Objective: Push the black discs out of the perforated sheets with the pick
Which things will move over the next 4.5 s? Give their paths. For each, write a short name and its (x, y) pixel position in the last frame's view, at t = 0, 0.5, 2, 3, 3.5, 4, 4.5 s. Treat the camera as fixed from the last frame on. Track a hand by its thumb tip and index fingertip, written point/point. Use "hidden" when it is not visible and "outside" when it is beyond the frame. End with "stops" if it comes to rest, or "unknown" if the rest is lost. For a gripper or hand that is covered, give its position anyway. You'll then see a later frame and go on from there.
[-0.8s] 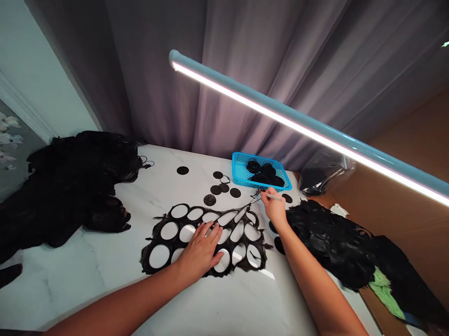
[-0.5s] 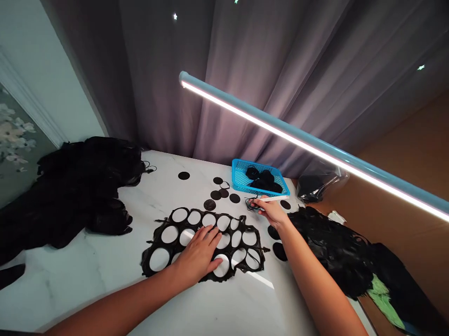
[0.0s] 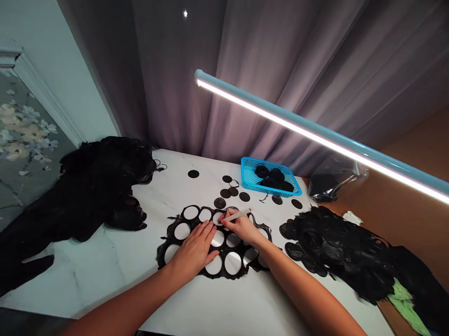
slim silver pick: (236, 216) (230, 230) (211, 229) (203, 211) (200, 215) (235, 211) (273, 207)
bunch of thin black rubber rings: hidden hidden hidden hidden hidden (210, 193) (249, 214)
left hand: (218, 249)/(218, 230) (218, 249)/(219, 231) (204, 247)/(205, 230) (193, 245)/(191, 229) stops
right hand: (221, 221)/(228, 223) (219, 228)/(221, 233) (203, 229)/(205, 233) (189, 221)/(196, 222) (188, 220)/(195, 222) (215, 193)/(217, 198) (252, 210)/(261, 213)

